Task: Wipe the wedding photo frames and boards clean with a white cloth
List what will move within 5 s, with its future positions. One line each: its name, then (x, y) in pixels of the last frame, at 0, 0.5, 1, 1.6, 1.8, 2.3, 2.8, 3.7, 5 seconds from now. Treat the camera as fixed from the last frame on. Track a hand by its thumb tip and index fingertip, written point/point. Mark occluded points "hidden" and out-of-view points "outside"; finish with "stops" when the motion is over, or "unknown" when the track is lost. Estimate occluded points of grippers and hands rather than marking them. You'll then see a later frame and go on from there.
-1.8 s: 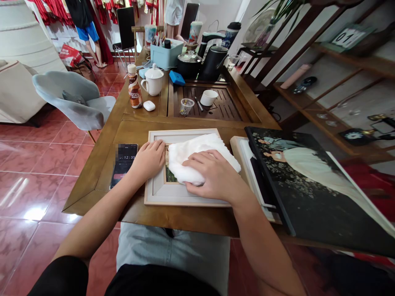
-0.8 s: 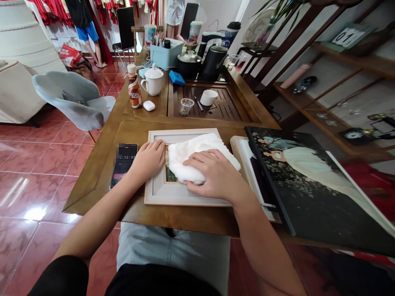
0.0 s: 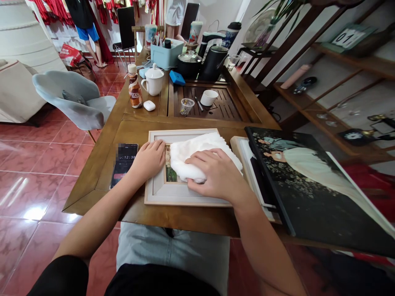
right hand: (189, 178)/(185, 168) (188, 181)/(183, 171) (188, 179)/(184, 169) (187, 182)/(183, 171) (188, 179)/(185, 168) (186, 179)/(184, 168) (184, 179)/(184, 168) (184, 184)/(183, 175) (185, 184)/(183, 175)

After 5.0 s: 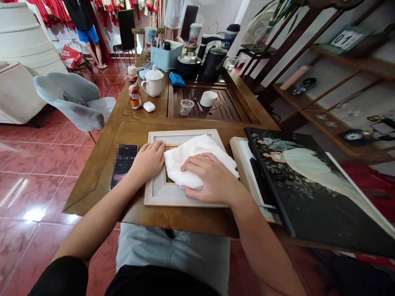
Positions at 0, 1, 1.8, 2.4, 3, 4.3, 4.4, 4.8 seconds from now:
white cloth: (196, 157) (200, 155) (200, 154) (197, 157) (200, 156) (206, 153) (204, 154) (203, 154)
right hand: (185, 184)/(183, 175) (187, 179)/(185, 172) (186, 179)/(185, 171) (185, 184)/(183, 176) (186, 179)/(185, 172) (191, 175)/(187, 166) (189, 179)/(185, 170) (189, 179)/(185, 171)

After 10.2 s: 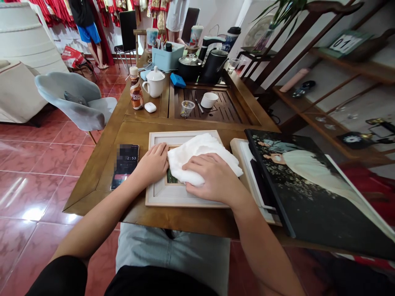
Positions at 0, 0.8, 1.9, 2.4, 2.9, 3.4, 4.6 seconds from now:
white cloth: (201, 156) (201, 157) (221, 175) (215, 155) (219, 164) (217, 163) (210, 149)
right hand: (187, 180)/(184, 173) (190, 182)/(186, 177) (203, 198)/(197, 191) (189, 171)/(190, 157) (197, 186)/(193, 172) (193, 177)/(193, 163) (191, 161)/(190, 152)

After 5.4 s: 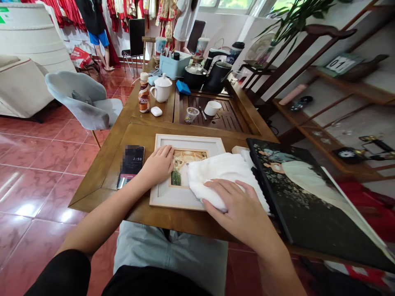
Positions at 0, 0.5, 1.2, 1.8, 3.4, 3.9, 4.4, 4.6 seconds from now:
white cloth: (225, 179) (220, 177) (306, 185) (334, 174) (322, 173) stops
black wedding photo board: (310, 196) (310, 196) (310, 196) (310, 196) (290, 188) (296, 190) (219, 173) (195, 173)
left hand: (172, 161)/(175, 150) (172, 160)/(173, 150) (168, 157)/(171, 147) (227, 167)/(233, 165) unknown
right hand: (206, 198)/(203, 188) (200, 198)/(196, 186) (277, 200)/(288, 185) (319, 196)/(316, 179) outside/(375, 250) outside (301, 223)/(294, 225) (253, 213)/(253, 215)

